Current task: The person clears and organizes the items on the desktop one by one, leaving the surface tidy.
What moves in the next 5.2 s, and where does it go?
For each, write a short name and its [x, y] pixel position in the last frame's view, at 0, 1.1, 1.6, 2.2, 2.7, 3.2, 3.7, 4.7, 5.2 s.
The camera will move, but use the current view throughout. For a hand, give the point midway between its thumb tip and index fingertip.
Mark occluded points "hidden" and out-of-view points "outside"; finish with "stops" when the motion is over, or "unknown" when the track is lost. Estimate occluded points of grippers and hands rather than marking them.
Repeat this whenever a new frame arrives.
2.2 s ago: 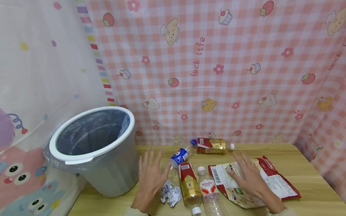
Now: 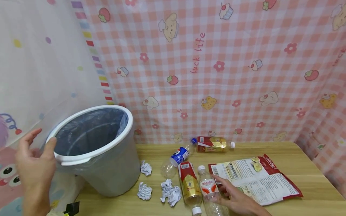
clear bottle with white and red label: [210, 192] [209, 192] [210, 191] [213, 186] [205, 167] [187, 145] [169, 130] [121, 125] [117, 128]
left hand: [53, 132] [64, 140] [66, 140] [67, 140] [67, 139] [67, 140] [70, 141] stops
right hand: [210, 181] [207, 184] [208, 182] [210, 171] [202, 151] [187, 130] [171, 113] [128, 107] [124, 108]

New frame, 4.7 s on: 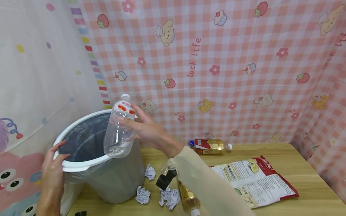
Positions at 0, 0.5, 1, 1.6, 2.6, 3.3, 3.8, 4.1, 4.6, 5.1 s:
clear bottle with white and red label: [119, 128] [115, 131] [97, 147] hidden hidden hidden hidden hidden hidden hidden
right hand: [126, 110] [122, 111] [124, 113] [138, 125] [204, 164] [236, 186] [250, 194] [254, 196] [251, 192] [252, 191]

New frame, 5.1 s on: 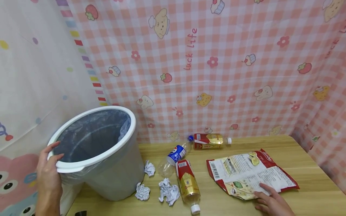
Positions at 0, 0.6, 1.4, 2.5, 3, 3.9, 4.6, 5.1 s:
red and white chip bag: [252, 174] [252, 173] [252, 174] [261, 164] [260, 164] [250, 158] [225, 147] [210, 135]
right hand: [252, 185] [251, 179] [252, 173] [260, 153] [257, 149] [244, 142] [222, 130] [206, 119]

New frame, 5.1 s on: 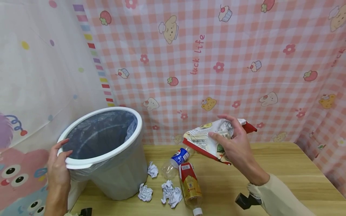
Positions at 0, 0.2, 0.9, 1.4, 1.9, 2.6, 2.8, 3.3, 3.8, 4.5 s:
red and white chip bag: [215, 138] [206, 133] [172, 121] [143, 125] [128, 130] [118, 129] [114, 130] [112, 136] [114, 141] [111, 140]
right hand: [211, 122] [204, 118] [172, 104] [145, 108] [129, 114] [121, 112] [118, 112] [112, 118] [113, 122] [111, 125]

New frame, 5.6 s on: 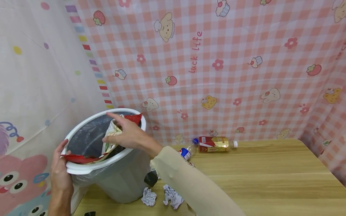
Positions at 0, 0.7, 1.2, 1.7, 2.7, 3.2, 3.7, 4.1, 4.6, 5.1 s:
red and white chip bag: [108, 144] [108, 146] [108, 147] [108, 147] [116, 145] stops
red and gold tea bottle: [190, 203] [190, 203] [190, 203] [190, 203] [190, 203] [190, 203] [190, 203] [190, 203] [194, 188] [194, 187]
right hand: [107, 125] [106, 126] [106, 127] [108, 124] [150, 119] [168, 133] [181, 147] [186, 159] [187, 172] [189, 177]

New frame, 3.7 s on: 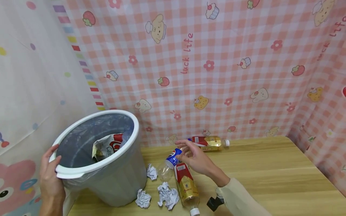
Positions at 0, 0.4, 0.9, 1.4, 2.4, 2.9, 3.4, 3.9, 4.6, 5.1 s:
red and gold tea bottle: [187, 187] [187, 187] [186, 187] [187, 187] [188, 183] [187, 182] [182, 174] [179, 163] [163, 145] [149, 128]
right hand: [174, 148] [180, 159] [181, 172] [183, 176] [185, 173] [184, 170] [181, 163] [179, 153] [167, 134] [155, 118]

